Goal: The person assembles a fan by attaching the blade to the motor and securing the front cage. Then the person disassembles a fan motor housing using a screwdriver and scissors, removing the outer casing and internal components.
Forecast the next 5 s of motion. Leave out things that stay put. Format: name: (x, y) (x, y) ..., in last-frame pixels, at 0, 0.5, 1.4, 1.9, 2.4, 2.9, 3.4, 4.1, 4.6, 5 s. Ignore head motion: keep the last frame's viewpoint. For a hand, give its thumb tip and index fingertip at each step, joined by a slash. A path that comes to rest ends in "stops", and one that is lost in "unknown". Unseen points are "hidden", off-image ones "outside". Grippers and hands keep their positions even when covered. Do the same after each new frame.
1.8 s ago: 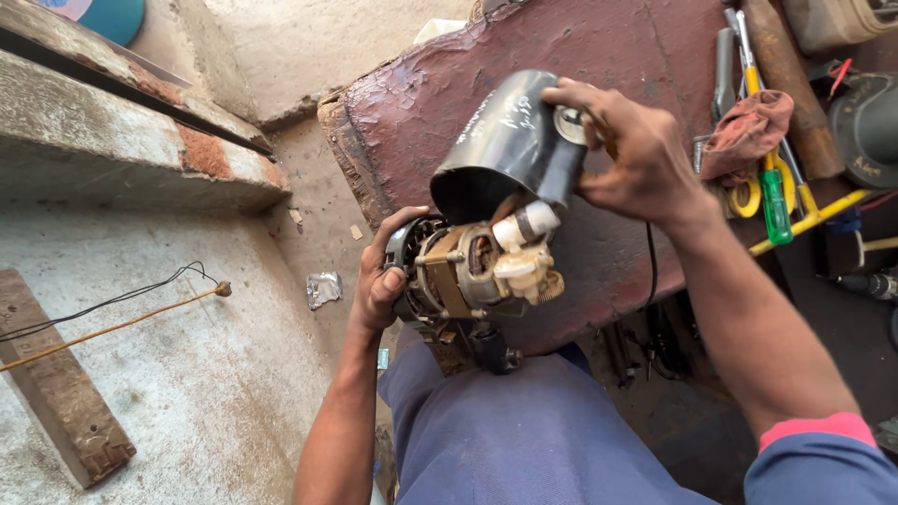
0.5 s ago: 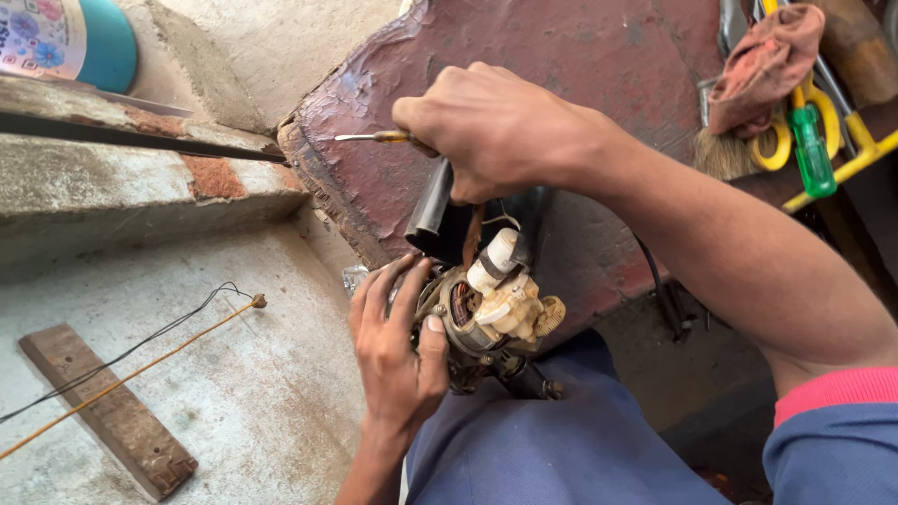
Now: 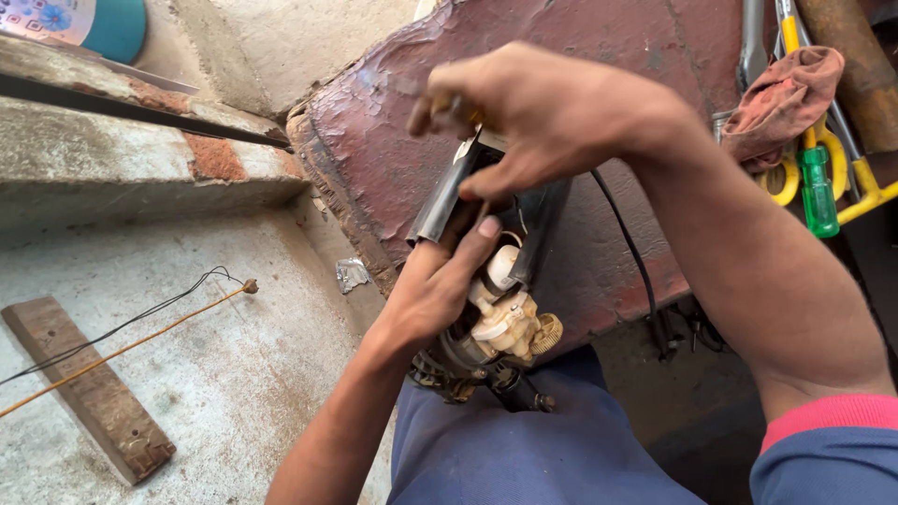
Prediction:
black motor housing: (491, 203) (494, 172) (479, 167) (479, 164) (481, 172) (479, 167) (484, 166) (501, 168) (501, 170) (515, 177)
fan motor with gearbox: (480, 339) (481, 330) (484, 326) (490, 326) (481, 330) (485, 330) (490, 332) (489, 335) (479, 333) (470, 324)
small yellow screwdriver: (442, 102) (641, 159) (592, 196) (559, 221) stops
left hand: (492, 222)/(503, 206) (480, 223)/(498, 201) (462, 231)/(470, 241) (456, 227)/(475, 232) (452, 229)/(468, 248) (453, 229)/(470, 245) (448, 226)/(464, 238) (465, 225)/(473, 220) (453, 227)/(474, 215) (434, 233)/(460, 249)
right hand: (462, 183)/(429, 122) (631, 157)/(660, 128) (534, 248)/(514, 235) (519, 219)/(527, 195) (520, 232)/(536, 206) (535, 221)/(534, 178) (526, 198)/(536, 177) (546, 201)/(553, 179) (545, 200)/(555, 179) (558, 206)/(566, 183)

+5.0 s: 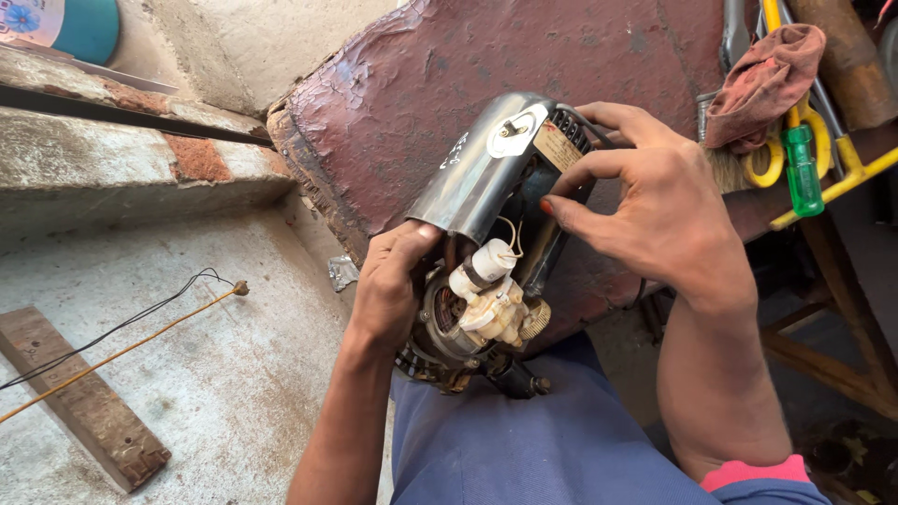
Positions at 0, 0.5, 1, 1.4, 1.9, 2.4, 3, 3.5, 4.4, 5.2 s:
black motor housing: (505, 174) (488, 180) (492, 183) (489, 176) (478, 177) (488, 166) (476, 156) (487, 150) (481, 144) (467, 138)
fan motor with gearbox: (466, 325) (466, 330) (457, 325) (454, 324) (449, 323) (446, 316) (453, 318) (461, 304) (455, 298) (458, 305)
white cylindrical capacitor: (487, 265) (488, 264) (486, 260) (482, 256) (476, 256) (459, 233) (468, 244) (485, 244) (471, 230) (534, 203)
left hand: (425, 234)/(453, 249) (447, 231)/(465, 226) (449, 241)/(451, 236) (441, 227)/(437, 217) (441, 228)/(435, 216) (438, 218)/(440, 192) (443, 221)/(447, 224) (450, 217)/(446, 216) (450, 204)/(447, 199) (451, 208)/(423, 187)
right hand: (551, 203)/(558, 179) (544, 218)/(551, 190) (554, 233)/(555, 198) (520, 260)/(504, 214) (514, 187)/(499, 149) (503, 129)/(497, 100) (493, 126)/(484, 79) (499, 137)/(496, 87) (502, 243)/(496, 202) (580, 225)/(581, 205)

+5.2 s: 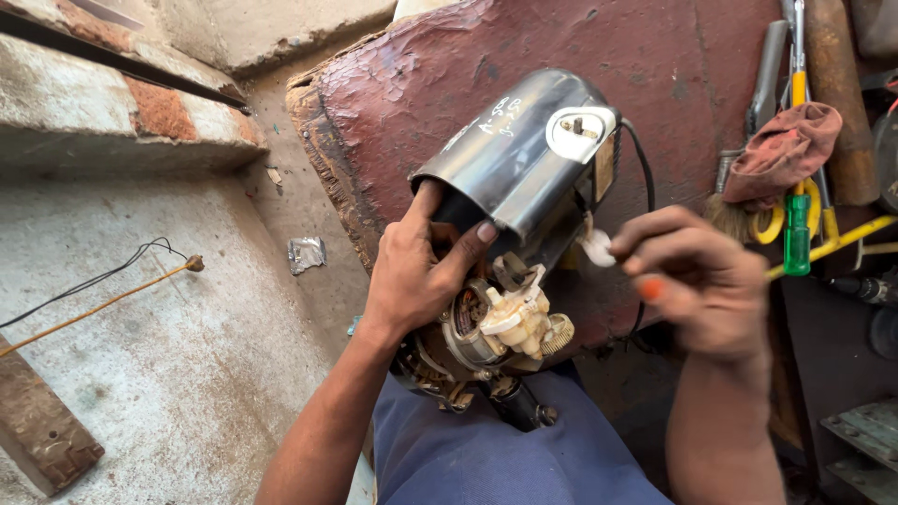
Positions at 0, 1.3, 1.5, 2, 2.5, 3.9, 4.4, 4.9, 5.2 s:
fan motor with gearbox: (477, 337) (466, 338) (467, 337) (468, 338) (466, 337) (455, 333) (459, 328) (466, 332) (461, 339)
white cylindrical capacitor: (596, 247) (623, 315) (619, 317) (607, 322) (615, 325) (602, 263) stops
reddish cloth rag: (783, 151) (783, 151) (783, 151) (783, 151) (783, 151) (783, 151) (752, 153) (720, 142) (773, 84)
green-handled screwdriver with yellow shaft: (797, 201) (797, 201) (797, 201) (797, 201) (797, 201) (797, 201) (770, 202) (735, 214) (735, 214)
left hand: (490, 229)/(456, 197) (483, 227)/(456, 182) (482, 228)/(451, 176) (483, 226)/(456, 187) (480, 227)/(455, 187) (470, 219)/(454, 175) (473, 215)/(455, 173) (477, 221)/(459, 175) (466, 188)/(466, 198)
right hand: (646, 282)/(643, 258) (618, 240)/(603, 231) (610, 249)/(596, 240) (626, 271)/(613, 259) (601, 268)/(604, 247) (816, 229)/(818, 224) (752, 234)/(775, 219) (703, 157)/(711, 151) (774, 165)/(779, 154)

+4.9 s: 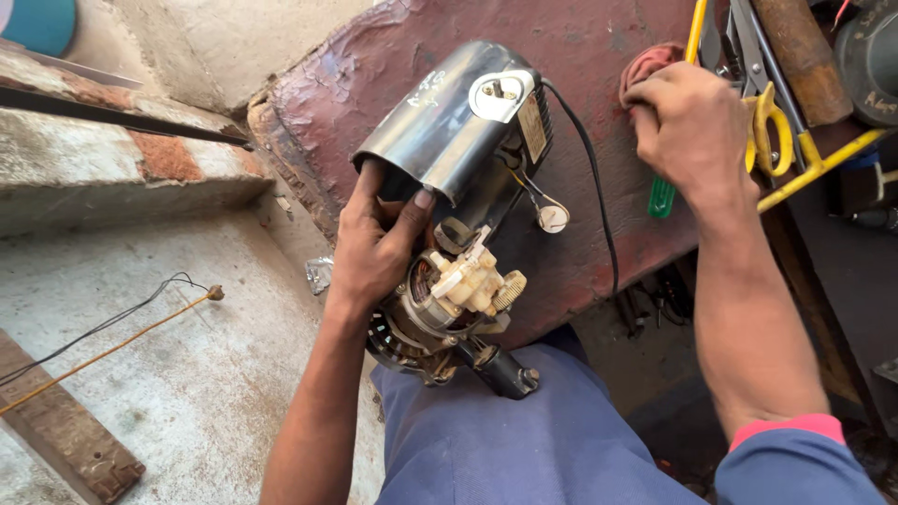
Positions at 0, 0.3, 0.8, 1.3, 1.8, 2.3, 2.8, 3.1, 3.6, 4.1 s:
black motor housing: (456, 132) (459, 132) (471, 123) (464, 122) (460, 104) (459, 102) (459, 92) (443, 126) (470, 151) (510, 157)
fan motor with gearbox: (438, 306) (436, 313) (444, 312) (438, 302) (437, 290) (429, 288) (436, 275) (434, 300) (448, 303) (436, 307)
white cylindrical capacitor: (553, 217) (553, 217) (553, 217) (553, 217) (553, 217) (553, 217) (553, 217) (553, 217) (536, 217) (568, 255)
yellow-handled scissors: (761, 109) (761, 109) (773, 104) (771, 109) (816, 213) (568, 327) (524, 300) stops
reddish cloth rag: (651, 70) outside stops
left hand: (425, 199)/(404, 161) (404, 169)/(415, 180) (378, 166)/(413, 186) (392, 162)/(411, 173) (408, 169)/(420, 152) (420, 158)/(421, 134) (413, 151)/(420, 143) (421, 372)/(361, 263) (428, 338)/(399, 304) (398, 337)/(366, 312)
right hand: (641, 90)/(644, 81) (723, 81)/(723, 68) (768, 135)/(771, 122) (733, 145)/(765, 135) (819, 265)/(822, 253) (584, 371)/(589, 340) (586, 153)/(591, 82) (518, 145)/(500, 60) (560, 164)/(526, 78) (604, 204)/(560, 106)

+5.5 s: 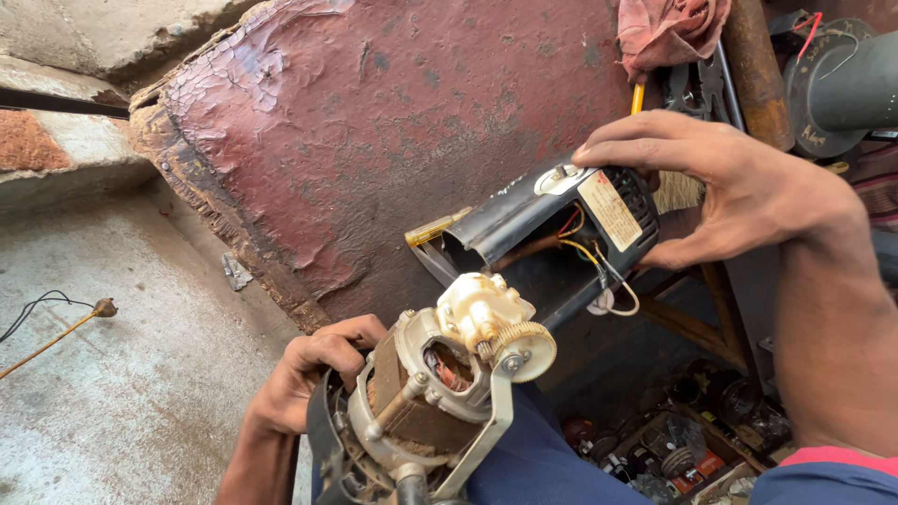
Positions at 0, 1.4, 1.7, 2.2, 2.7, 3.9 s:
black motor housing: (554, 231) (532, 203) (546, 202) (537, 205) stops
fan motor with gearbox: (428, 390) (479, 358) (492, 351) (487, 362) (440, 333) (493, 350)
white cylindrical capacitor: (600, 300) (609, 262) (618, 257) (616, 270) stops
left hand: (348, 427)/(356, 385) (434, 419)/(448, 362) (457, 412)/(465, 344) (449, 412)/(459, 353) (408, 365)/(434, 323) (501, 308)/(461, 283)
right hand: (647, 256)/(582, 159) (620, 198)/(601, 131) (636, 204)/(649, 128) (484, 405)/(518, 323) (456, 304)/(472, 293) (762, 259)/(773, 245)

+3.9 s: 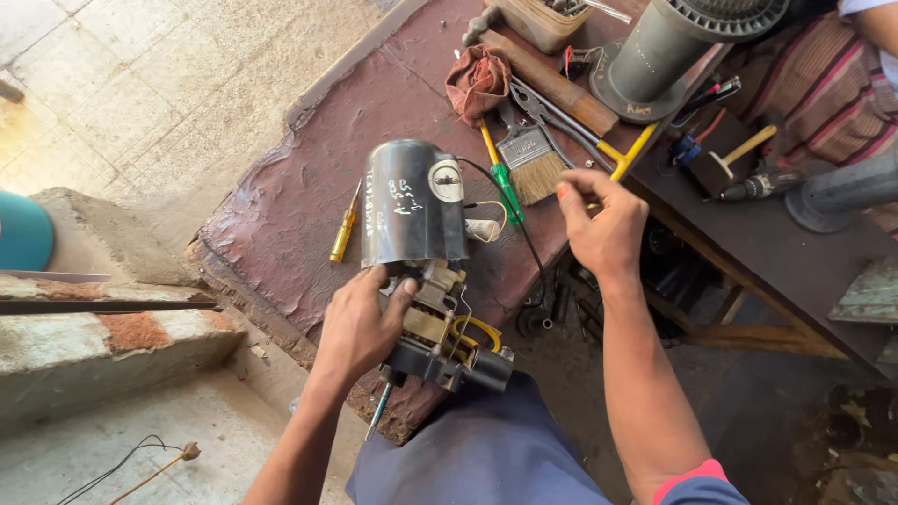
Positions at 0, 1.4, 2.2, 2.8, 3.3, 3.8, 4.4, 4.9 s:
black motor housing: (413, 205) (391, 184) (405, 198) (423, 206) stops
fan motor with gearbox: (428, 325) (415, 323) (432, 325) (437, 331) (437, 334) (437, 331) (435, 346) (436, 345)
yellow-handled scissors: (470, 330) (525, 297) (511, 308) (484, 298) (487, 287) (493, 284) (480, 296) (490, 303)
left hand: (412, 284)/(388, 284) (419, 315)/(357, 245) (416, 310)/(371, 260) (384, 293)/(386, 258) (414, 267)/(411, 261) (403, 266)/(405, 252) (404, 277)/(402, 267) (416, 274)/(411, 264)
right hand: (563, 184)/(565, 174) (563, 319)/(567, 312) (530, 338)/(567, 342) (508, 315)/(552, 320) (512, 312)/(566, 282) (525, 303)/(556, 301) (505, 317)/(554, 314) (514, 335)/(569, 310)

